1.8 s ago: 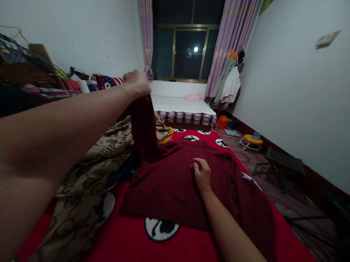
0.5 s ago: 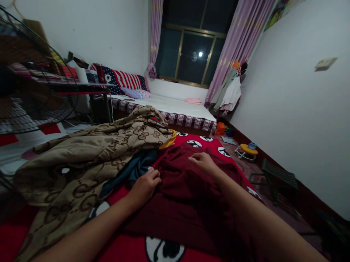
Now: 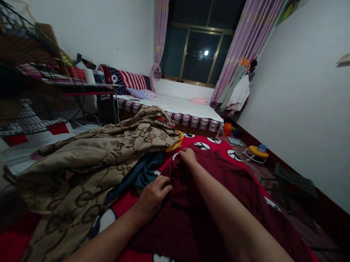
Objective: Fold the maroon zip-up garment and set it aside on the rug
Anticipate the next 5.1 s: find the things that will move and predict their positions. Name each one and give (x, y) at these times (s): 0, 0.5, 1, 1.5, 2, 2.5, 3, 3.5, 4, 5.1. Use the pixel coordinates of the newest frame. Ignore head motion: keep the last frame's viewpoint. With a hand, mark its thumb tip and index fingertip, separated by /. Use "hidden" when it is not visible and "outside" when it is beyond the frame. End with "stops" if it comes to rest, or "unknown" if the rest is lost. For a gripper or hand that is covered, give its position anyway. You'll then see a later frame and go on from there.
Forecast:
maroon zip-up sweatshirt: (200, 204) (193, 198) (196, 197) (198, 197) (202, 196) (206, 197) (211, 201) (210, 200) (212, 202) (209, 198)
left hand: (166, 188)/(172, 187) (147, 179)/(153, 177) (150, 182)/(151, 179) (169, 174)/(165, 172) (184, 158)/(183, 155) (189, 171)/(191, 157) (207, 200)/(209, 200) (206, 199)/(208, 201) (204, 203)/(207, 203) unknown
right hand: (180, 151)/(180, 154) (185, 143)/(186, 144) (192, 171)/(197, 169) (216, 171)/(218, 176) (239, 209)/(246, 210) (278, 184)/(275, 182) (256, 189)/(252, 189) (235, 184)/(230, 182) (241, 181)/(240, 181) (180, 150)/(182, 153)

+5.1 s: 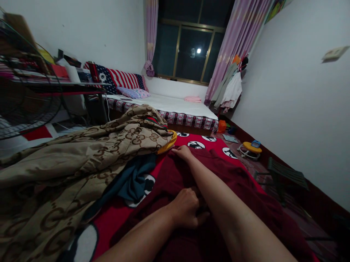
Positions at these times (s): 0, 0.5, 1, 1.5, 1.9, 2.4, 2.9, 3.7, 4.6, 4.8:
maroon zip-up sweatshirt: (205, 200) (201, 199) (201, 201) (207, 203) (208, 203) (209, 204) (206, 210) (201, 204) (203, 204) (208, 205)
right hand: (173, 151)/(175, 154) (179, 141)/(180, 143) (190, 147)/(188, 147) (270, 201)/(269, 201) (301, 204)/(303, 208) (292, 178)/(292, 185) (203, 159)/(201, 156) (266, 215)/(258, 209) outside (343, 103)/(326, 97)

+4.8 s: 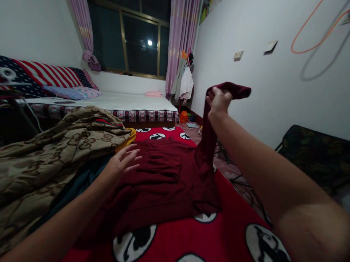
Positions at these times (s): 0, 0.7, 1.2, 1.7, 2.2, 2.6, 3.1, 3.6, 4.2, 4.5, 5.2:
maroon zip-up sweatshirt: (163, 176) (161, 176) (162, 175) (162, 177) (171, 180) (170, 180) (169, 178) (171, 177) (161, 181) (160, 183) (157, 182)
left hand: (138, 151)/(137, 146) (155, 199)/(163, 188) (169, 209)/(176, 208) (171, 214)/(176, 214) (161, 151)/(161, 144) (155, 144)/(154, 146) (158, 166)/(161, 157) (150, 166)/(156, 167) (122, 169)/(115, 184) (120, 164)/(117, 167) (104, 156)/(106, 153)
right hand: (215, 91)/(211, 89) (203, 207)/(191, 189) (209, 192)/(212, 190) (228, 191)/(224, 191) (197, 154)/(194, 148) (189, 145)/(191, 143) (188, 159)/(187, 154) (203, 167)/(194, 168) (157, 173)/(155, 163) (158, 170)/(157, 161) (155, 156)/(156, 154)

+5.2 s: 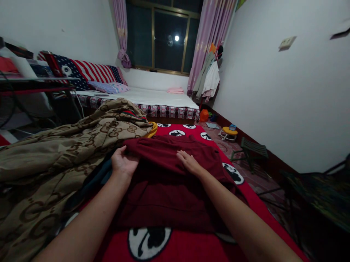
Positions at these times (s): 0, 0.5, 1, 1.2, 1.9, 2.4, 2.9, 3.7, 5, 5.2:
maroon zip-up sweatshirt: (175, 180) (182, 179) (183, 180) (184, 180) (182, 180) (181, 181) (181, 181) (180, 184) (181, 167) (180, 159)
left hand: (128, 145)/(130, 143) (190, 168)/(190, 162) (178, 162)/(174, 152) (176, 160)/(176, 153) (165, 151)/(167, 151) (133, 190)/(137, 176) unknown
right hand: (175, 153)/(175, 151) (218, 155)/(214, 160) (207, 160)/(206, 155) (198, 159)/(197, 150) (198, 151)/(198, 141) (237, 198)/(232, 185) (247, 217)/(238, 203) (241, 198)/(228, 185) (232, 156)/(228, 158) (216, 149)/(214, 153)

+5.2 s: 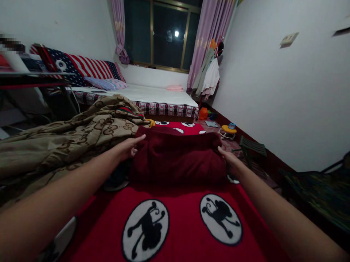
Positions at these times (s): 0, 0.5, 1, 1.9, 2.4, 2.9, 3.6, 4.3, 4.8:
maroon zip-up sweatshirt: (178, 158) (178, 162) (179, 164) (177, 170) (177, 165) (181, 169) (183, 170) (189, 165) (192, 146)
left hand: (149, 136)/(148, 140) (147, 152)/(141, 144) (141, 164)/(136, 165) (162, 150)/(156, 148) (158, 145)/(153, 135) (168, 163)/(167, 155) (184, 233)/(184, 197) (180, 203)/(176, 174) unknown
right hand: (214, 148)/(212, 152) (215, 157)/(215, 155) (222, 172)/(228, 182) (194, 160)/(196, 157) (204, 152)/(204, 150) (208, 164)/(207, 155) (130, 179)/(142, 170) (156, 156)/(155, 155) (190, 125)/(188, 125)

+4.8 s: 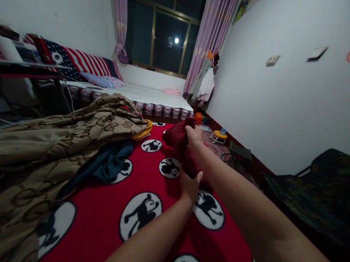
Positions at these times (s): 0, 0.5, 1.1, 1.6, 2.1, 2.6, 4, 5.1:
maroon zip-up sweatshirt: (186, 146) (185, 123) (177, 173) (176, 182) (175, 182) (176, 179) (179, 130) (179, 131)
right hand: (185, 127)/(184, 127) (217, 123)/(221, 121) (211, 179)/(215, 175) (228, 183)/(230, 181) (206, 167)/(206, 168) (209, 180)/(218, 171) (200, 130)/(204, 129) (193, 153)/(199, 149)

